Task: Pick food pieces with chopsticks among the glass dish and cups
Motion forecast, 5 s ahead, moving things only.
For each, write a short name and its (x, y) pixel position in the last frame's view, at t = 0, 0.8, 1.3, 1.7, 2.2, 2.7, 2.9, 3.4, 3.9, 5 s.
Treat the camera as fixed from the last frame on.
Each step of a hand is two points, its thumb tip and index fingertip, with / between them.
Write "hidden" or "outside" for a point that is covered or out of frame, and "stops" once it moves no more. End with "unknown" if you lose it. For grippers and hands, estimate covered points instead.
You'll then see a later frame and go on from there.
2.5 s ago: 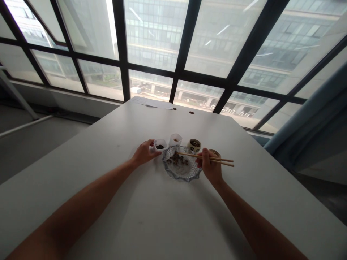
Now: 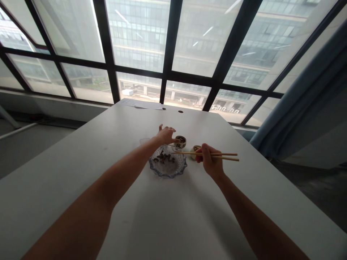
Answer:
pair of wooden chopsticks: (207, 155) (192, 159) (190, 162) (190, 163) (193, 160) (207, 155) (214, 152) (215, 154) (218, 152) (198, 158)
left hand: (179, 141)/(176, 133) (148, 149)/(143, 137) (148, 149)/(144, 138) (148, 149)/(144, 138) (147, 150)/(143, 139) (156, 143)/(150, 130) (178, 145)/(175, 132) (182, 150)/(182, 137) (184, 149)/(180, 140) (146, 149)/(139, 138)
right hand: (204, 144)/(196, 154) (191, 150)/(186, 158) (184, 153)/(181, 160) (187, 155)/(182, 160) (198, 151)/(190, 158) (211, 146)/(200, 152) (219, 144)/(207, 148) (217, 146)/(207, 150) (218, 141)/(206, 150) (191, 150)/(189, 160)

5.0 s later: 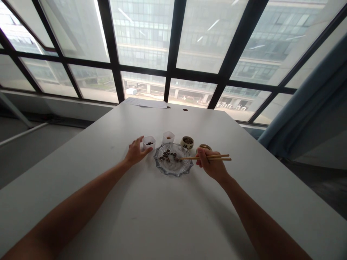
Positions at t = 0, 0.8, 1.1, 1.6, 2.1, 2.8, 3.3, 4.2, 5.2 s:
pair of wooden chopsticks: (205, 157) (206, 158) (206, 157) (209, 154) (204, 156) (191, 150) (193, 153) (195, 155) (184, 152)
right hand: (197, 149)/(196, 159) (198, 150)/(199, 161) (198, 150)/(199, 161) (208, 144)/(201, 154) (204, 146)/(195, 153) (186, 141)/(182, 150) (188, 144)/(186, 153) (192, 145)/(189, 154) (178, 144)/(176, 152)

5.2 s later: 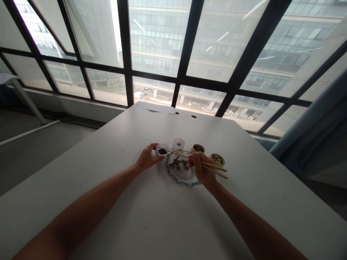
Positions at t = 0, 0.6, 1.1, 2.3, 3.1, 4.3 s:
pair of wooden chopsticks: (198, 162) (206, 163) (210, 164) (242, 165) (242, 162) (213, 164)
left hand: (163, 157)/(159, 145) (163, 156)/(159, 145) (163, 156)/(159, 145) (203, 157)/(196, 148) (200, 154)/(196, 144) (163, 155)/(159, 143)
right hand: (194, 153)/(189, 160) (203, 153)/(197, 161) (207, 154)/(201, 163) (242, 157)/(231, 161) (242, 152)/(227, 158) (219, 154)/(210, 161)

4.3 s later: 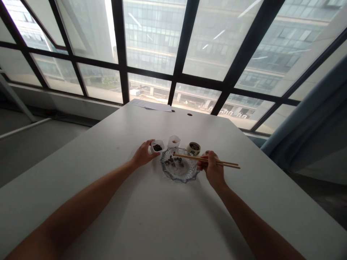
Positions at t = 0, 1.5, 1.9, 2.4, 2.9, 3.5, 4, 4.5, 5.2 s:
pair of wooden chopsticks: (207, 160) (238, 160) (215, 164) (214, 164) (220, 165) (214, 166) (210, 164) (217, 161) (210, 166)
left hand: (158, 153)/(154, 140) (189, 147)/(188, 138) (161, 145)/(158, 137) (159, 152)/(153, 139) stops
right hand: (212, 151)/(204, 158) (239, 148)/(224, 156) (209, 156)/(204, 164) (211, 156)/(205, 164) (217, 154)/(209, 161) (209, 158)/(203, 164) (208, 155)/(202, 163) (222, 151)/(211, 159) (205, 159)/(200, 164)

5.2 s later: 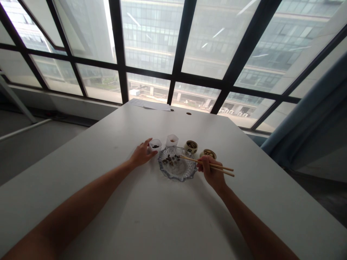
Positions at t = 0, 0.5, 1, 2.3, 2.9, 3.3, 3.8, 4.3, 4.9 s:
pair of wooden chopsticks: (207, 164) (206, 166) (209, 165) (203, 154) (201, 160) (202, 168) (206, 163) (211, 159) (227, 161)
left hand: (156, 152)/(152, 139) (156, 152)/(152, 139) (156, 152)/(152, 139) (156, 152)/(154, 140) (157, 153)/(154, 142) (157, 153)/(154, 142) (157, 153)/(154, 142) (157, 150)/(150, 136) (194, 151)/(190, 142)
right hand: (202, 157)/(198, 162) (202, 159)/(198, 164) (215, 156)/(205, 162) (209, 146)/(198, 152) (195, 151)/(188, 159) (195, 159)/(191, 168) (207, 152)/(199, 162) (215, 149)/(206, 157) (226, 153)/(217, 155)

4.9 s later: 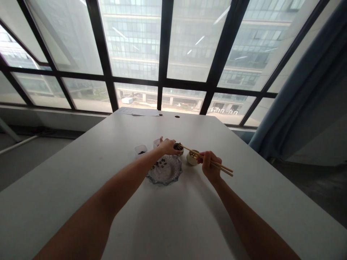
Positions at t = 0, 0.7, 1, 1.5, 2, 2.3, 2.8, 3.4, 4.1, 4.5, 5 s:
pair of wooden chopsticks: (208, 160) (209, 155) (199, 160) (187, 168) (186, 172) (193, 164) (184, 165) (182, 156) (180, 163) stops
left hand: (181, 153)/(176, 145) (181, 154)/(177, 145) (174, 149)/(173, 140) (139, 152)/(135, 144) (142, 157)/(138, 146) (141, 158)/(138, 147) stops
right hand: (205, 151)/(199, 155) (208, 146)/(200, 152) (196, 150)/(190, 159) (181, 160)/(181, 169) (178, 165)/(178, 173) (195, 156)/(189, 163) (180, 156)/(176, 161) (175, 148)/(174, 157) (173, 155)/(173, 164) (176, 155)/(176, 163) (173, 156)/(174, 164)

